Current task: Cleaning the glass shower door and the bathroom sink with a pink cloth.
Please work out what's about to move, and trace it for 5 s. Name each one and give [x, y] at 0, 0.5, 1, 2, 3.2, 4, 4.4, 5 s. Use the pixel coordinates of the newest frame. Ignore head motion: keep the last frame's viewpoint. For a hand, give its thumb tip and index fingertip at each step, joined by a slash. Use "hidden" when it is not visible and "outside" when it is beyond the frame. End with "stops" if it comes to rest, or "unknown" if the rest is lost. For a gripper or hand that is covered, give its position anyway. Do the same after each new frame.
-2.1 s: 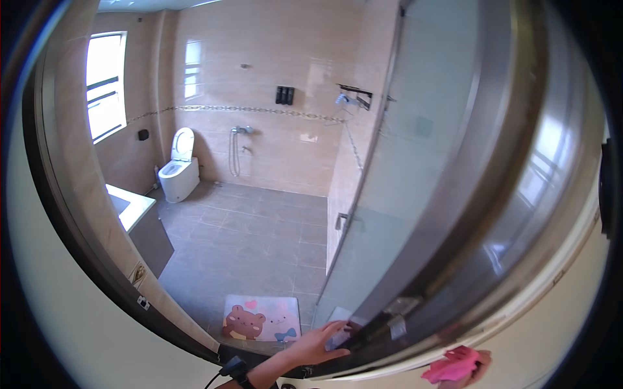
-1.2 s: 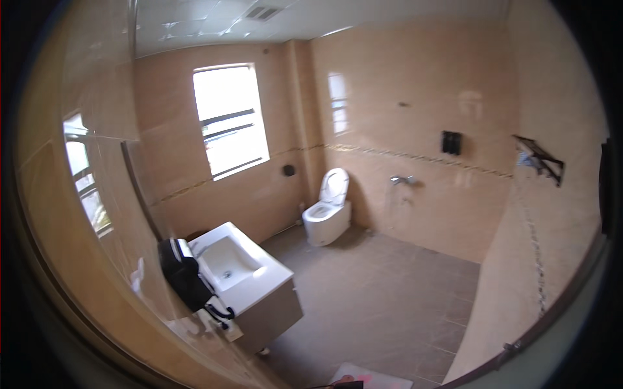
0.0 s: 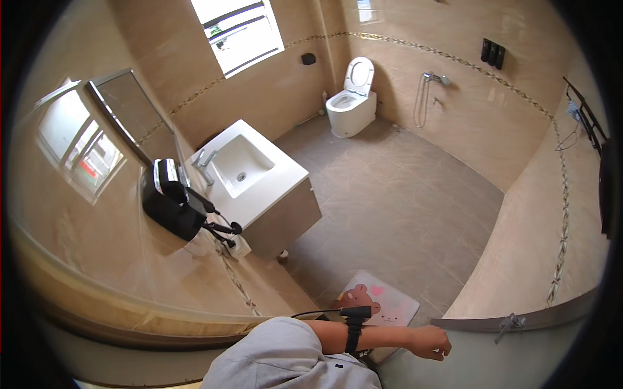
pink cloth: hidden hidden hidden [356, 258] [364, 313] [575, 313] hidden hidden
frosted glass door with metal frame: [496, 355] [508, 383] hidden hidden outside hidden hidden hidden
left hand: [438, 359]/[441, 355] [448, 334]/[452, 331] [516, 303]/[530, 296] [490, 292]/[501, 305] [438, 290]/[455, 315] [559, 299]/[553, 323] [554, 305]/[550, 322] [555, 287]/[553, 303]
right hand: [383, 328]/[382, 324] [393, 381]/[395, 379] [396, 359]/[396, 358] [360, 265]/[352, 263] [346, 296]/[344, 305] unknown

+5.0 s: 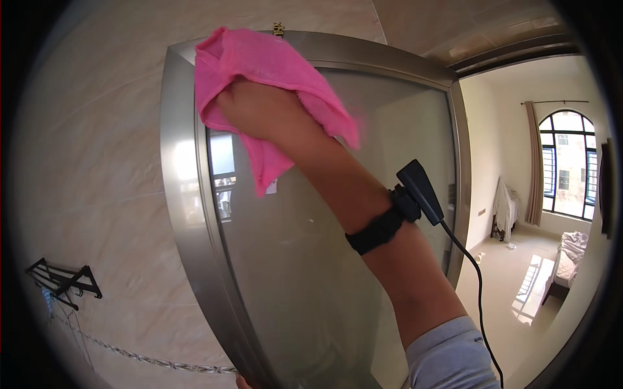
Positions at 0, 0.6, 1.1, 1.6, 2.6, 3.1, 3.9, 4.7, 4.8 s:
pink cloth: [268, 88] [275, 86] [267, 97] [268, 99] [296, 161] [318, 185] [258, 201] [364, 89] [279, 105]
frosted glass door with metal frame: [326, 272] [333, 270] [355, 276] [355, 276] [355, 276] [355, 276] [355, 276] [331, 255] [342, 252]
small gold and black tag: [278, 30] [278, 30] [278, 30] [278, 30] [254, 89] [213, 200] [250, 341] [288, 333] [283, 333]
left hand: [238, 373]/[249, 366] [202, 355]/[225, 345] [215, 334]/[219, 318] [220, 192]/[220, 183] [240, 92]/[242, 84] [198, 205]/[200, 205] [253, 343]/[253, 339] [284, 336]/[283, 332] [279, 335]/[279, 331]
right hand: [218, 88]/[222, 86] [228, 95]/[222, 62] [227, 109]/[220, 76] [231, 109]/[227, 80] [267, 172]/[259, 141] [293, 193]/[278, 165] [244, 205]/[253, 209] [326, 81]/[335, 64] [260, 97]/[264, 68]

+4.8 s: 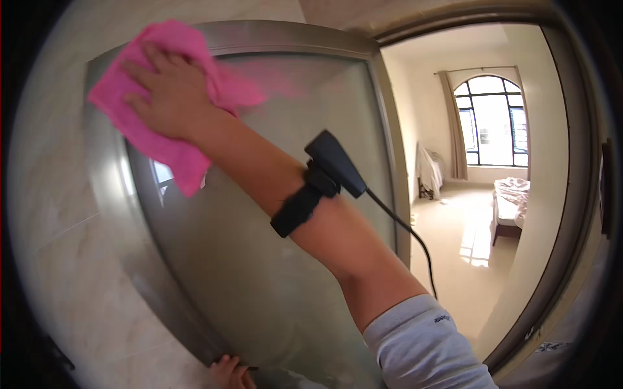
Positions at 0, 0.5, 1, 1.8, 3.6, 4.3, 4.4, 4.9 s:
pink cloth: [165, 97] [386, 105] [392, 102] [282, 98] [295, 295] [333, 184] [383, 149] [396, 211]
frosted glass door with metal frame: [277, 263] [294, 238] [303, 242] [286, 275] [286, 275] [303, 261] [306, 253] [313, 253]
small gold and black tag: [250, 369] hidden hidden outside outside [233, 378] [231, 375] [222, 375]
left hand: [247, 370]/[244, 366] [244, 376]/[240, 372] [248, 377]/[243, 372] outside outside [230, 370]/[226, 369] [227, 370]/[223, 369] [213, 369]/[210, 366]
right hand: [142, 91]/[146, 52] [377, 89]/[380, 77] [380, 92]/[386, 80] [239, 83]/[255, 48] [293, 314]/[289, 295] [321, 190]/[331, 157] [365, 143]/[377, 124] [379, 218]/[385, 205]

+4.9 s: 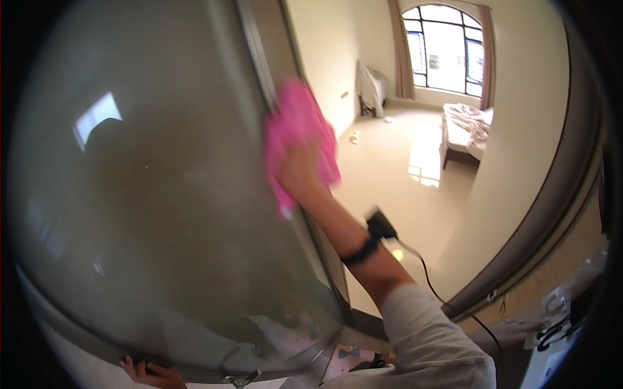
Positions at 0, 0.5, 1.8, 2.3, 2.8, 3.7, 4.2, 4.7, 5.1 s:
pink cloth: [300, 138] [335, 263] [174, 326] [230, 364] [274, 321] [331, 278] [277, 354] [242, 347] [264, 324]
frosted glass door with metal frame: [180, 219] [203, 222] [189, 311] [189, 311] [203, 295] [256, 298] [260, 330] [261, 342] [259, 341]
small gold and black tag: [151, 370] hidden outside outside hidden hidden [216, 381] [244, 387] [250, 385]
left hand: [141, 365]/[138, 362] [137, 360]/[130, 359] outside outside outside/[194, 386] [215, 387]/[205, 384] [221, 382]/[214, 378] [245, 388]/[242, 385] [251, 386]/[245, 383]
right hand: [274, 151]/[283, 131] [324, 251]/[328, 238] [161, 344]/[156, 322] [222, 372]/[216, 368] [265, 310]/[277, 293] [323, 267]/[326, 263] [278, 363]/[266, 360] [241, 360]/[231, 352] [242, 335]/[244, 322]

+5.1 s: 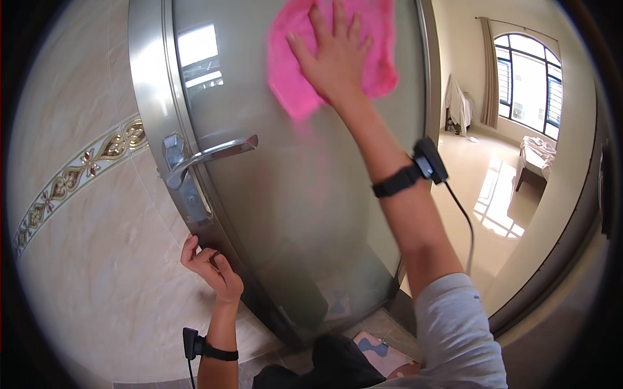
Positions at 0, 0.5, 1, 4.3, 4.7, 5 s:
pink cloth: [331, 53] [319, 204] [309, 289] [352, 323] [289, 351] [293, 339]
frosted glass door with metal frame: [297, 126] [309, 117] [311, 146] hidden [288, 241] [279, 228]
small gold and black tag: [214, 257] [208, 249] [200, 249] hidden hidden [179, 238]
left hand: [216, 256]/[210, 250] [210, 249]/[206, 245] [204, 249]/[200, 244] unknown
right hand: [292, 50]/[312, 24] [311, 194]/[300, 176] [306, 293]/[304, 285] [358, 313]/[365, 315] [294, 336]/[285, 334] [278, 332]/[274, 335]

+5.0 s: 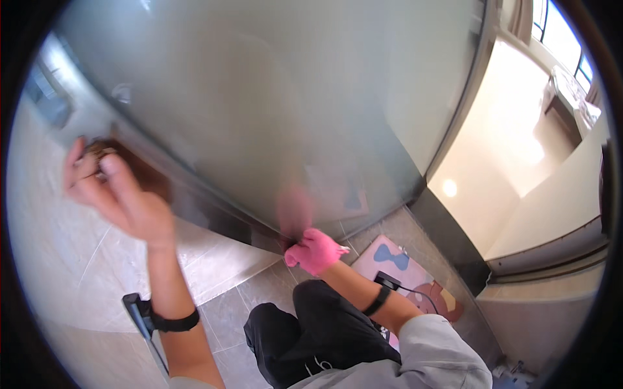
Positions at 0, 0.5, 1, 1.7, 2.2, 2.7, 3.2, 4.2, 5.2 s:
pink cloth: [314, 252] [282, 202] [269, 195] [275, 246] [318, 272] [271, 198] [156, 135] [385, 6] hidden
frosted glass door with metal frame: [292, 88] outside outside outside [250, 119] outside hidden outside hidden
small gold and black tag: [99, 160] [125, 141] [123, 223] [143, 223] [210, 237] [218, 248] [230, 230] [231, 226] [235, 225]
left hand: [106, 156]/[99, 142] [126, 151]/[128, 139] [124, 233]/[124, 228] [146, 229]/[145, 222] [199, 230]/[195, 232] [217, 247]/[210, 246] [232, 229]/[226, 217] [234, 224]/[232, 217] [236, 221]/[235, 216]
right hand: [296, 244]/[291, 247] [257, 223]/[260, 196] [254, 221]/[244, 212] [256, 247]/[250, 244] [295, 279]/[291, 276] [256, 233]/[237, 204] [142, 166]/[128, 93] outside unknown

